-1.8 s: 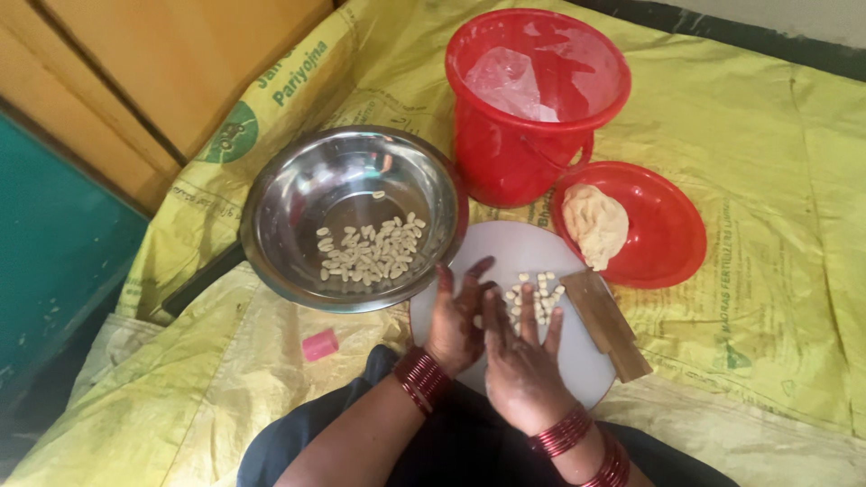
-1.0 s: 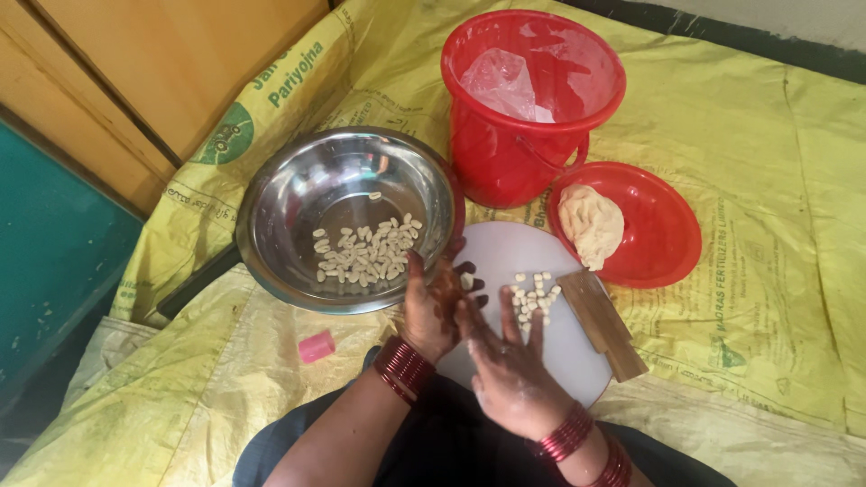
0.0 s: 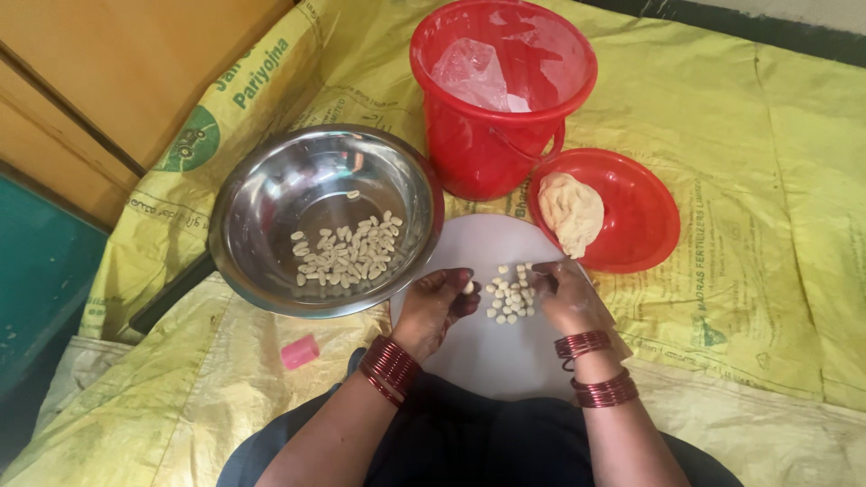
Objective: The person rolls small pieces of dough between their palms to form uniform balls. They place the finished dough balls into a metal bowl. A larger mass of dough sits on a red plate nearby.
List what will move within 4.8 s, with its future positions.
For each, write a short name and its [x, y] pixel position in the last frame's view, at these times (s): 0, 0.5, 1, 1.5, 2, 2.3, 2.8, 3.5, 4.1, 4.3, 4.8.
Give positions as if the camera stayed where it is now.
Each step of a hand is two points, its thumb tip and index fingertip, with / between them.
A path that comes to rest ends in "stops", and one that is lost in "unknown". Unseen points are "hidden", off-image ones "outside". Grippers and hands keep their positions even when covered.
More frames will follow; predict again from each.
ridged wooden paddle: [601, 314] [601, 314] [601, 314] [601, 314] [601, 314] [601, 314] [601, 314] [601, 314] [601, 314] [601, 314] [578, 294]
small dough piece: hidden [515, 282] [442, 318] [442, 313] [443, 308] [443, 305] [440, 310] hidden hidden hidden [444, 273]
left hand: [464, 278]/[469, 277] [472, 285]/[475, 271] [403, 251]/[471, 248] [390, 254]/[462, 237] [391, 255]/[462, 238] [375, 252]/[443, 229] [375, 255]/[443, 234] [391, 257]/[460, 239] [390, 255]/[448, 246] [435, 262]/[476, 275] [445, 276]/[453, 263]
right hand: [541, 278]/[541, 272] [511, 285]/[507, 268] [451, 323]/[446, 307] [441, 353]/[436, 284] [438, 358]/[443, 283] [443, 354]/[454, 285] [436, 361]/[450, 288] [429, 377]/[441, 290] [445, 331]/[432, 305] [453, 320]/[457, 300] [566, 322]/[605, 278]

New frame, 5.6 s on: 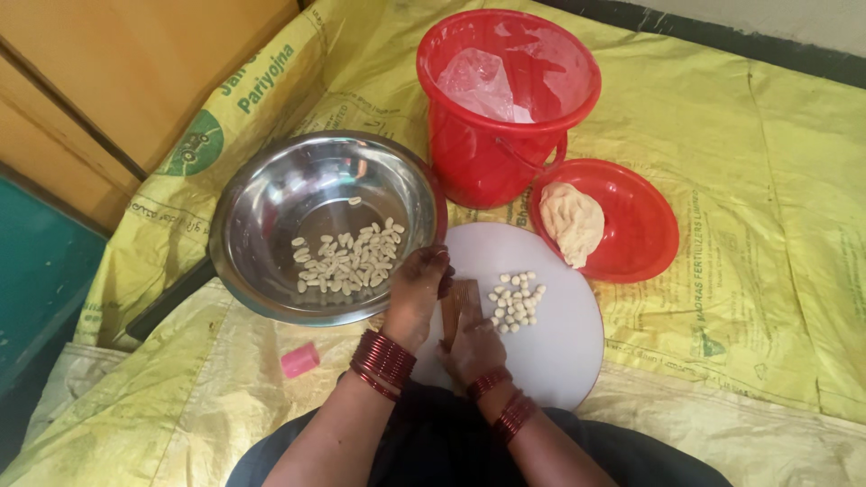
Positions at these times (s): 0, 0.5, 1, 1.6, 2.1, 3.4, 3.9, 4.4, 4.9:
ridged wooden paddle: [461, 318] [449, 332] [449, 332] [449, 332] [449, 332] [453, 334] [487, 342] [478, 347] [474, 353]
pile of small dough balls: [516, 302] [522, 290] [515, 284] [531, 267] hidden [549, 284] stops
small dough piece: hidden hidden [340, 207] [383, 218] [396, 220] hidden hidden [466, 316] [471, 325]
left hand: [444, 256]/[447, 253] [417, 236]/[422, 232] [334, 212]/[340, 205] [378, 220]/[385, 210] [398, 225]/[402, 216] [425, 235]/[428, 233] [461, 268]/[457, 263] [469, 321]/[465, 311] [474, 330]/[454, 307]
right hand: [435, 344]/[473, 289] [487, 321]/[488, 298] [491, 308]/[491, 294] [512, 285]/[511, 269] [526, 258]/[535, 247] [460, 310]/[455, 285] [474, 366]/[477, 310] [477, 398]/[490, 342] [471, 394]/[495, 332]

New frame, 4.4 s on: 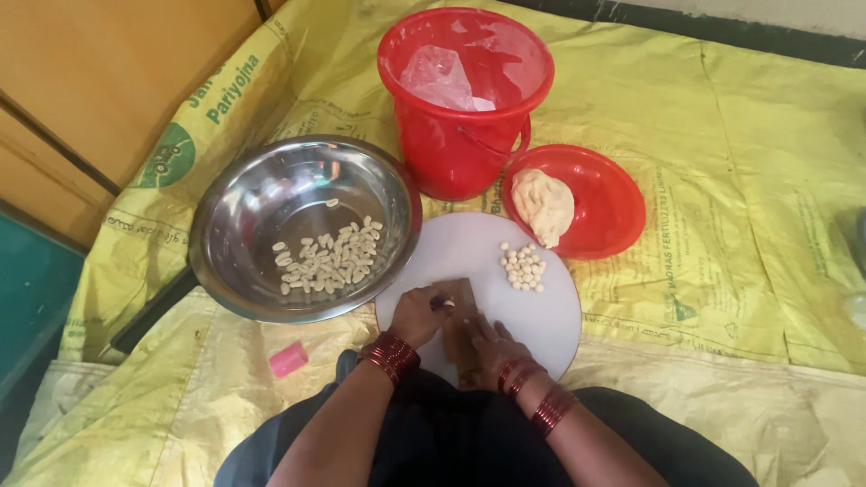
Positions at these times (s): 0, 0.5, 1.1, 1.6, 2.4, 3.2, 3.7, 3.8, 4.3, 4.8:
small dough piece: [448, 303] [454, 313] [455, 313] [456, 311] [446, 287] [452, 267] stops
left hand: [451, 308]/[447, 299] [458, 318]/[438, 297] [462, 321]/[447, 307] [460, 316]/[435, 285] [447, 295]/[432, 284] [434, 287]/[431, 286] [433, 288]/[431, 283] [432, 289]/[431, 280] [456, 310]/[433, 282] [449, 315]/[440, 303]
right hand: [464, 381]/[474, 327] [458, 378]/[478, 318] [456, 384]/[465, 318] [458, 380]/[467, 319] [455, 386]/[479, 317] [529, 288]/[523, 277] [466, 317]/[463, 310] [457, 325]/[454, 316] [455, 373]/[480, 304] [453, 372]/[481, 298]

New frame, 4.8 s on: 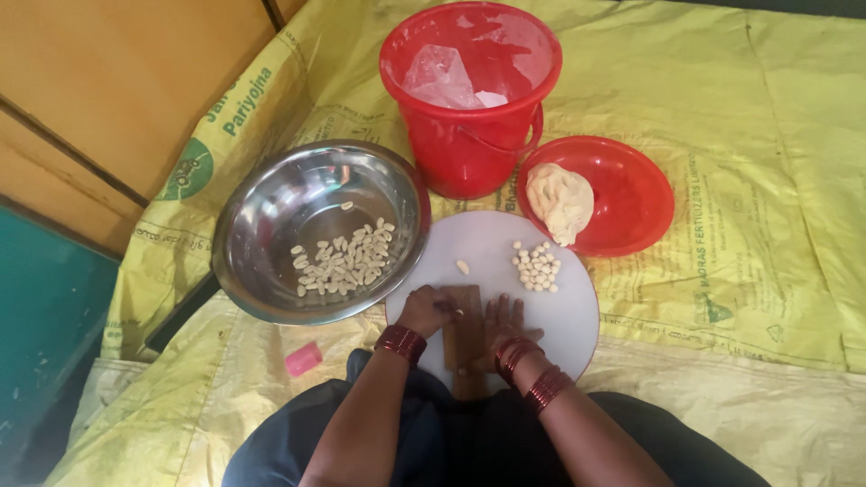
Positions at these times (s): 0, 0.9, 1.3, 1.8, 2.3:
small dough piece: [459, 313] [465, 313] [457, 300] [451, 281] [450, 280]
left hand: [459, 316]/[451, 303] [469, 321]/[445, 286] [458, 286]/[438, 288] [449, 274]/[442, 284] [450, 275]/[442, 286]
right hand: [459, 375]/[491, 300] [460, 374]/[493, 301] [460, 374]/[493, 302] [461, 381]/[492, 303] [528, 293]/[541, 278]

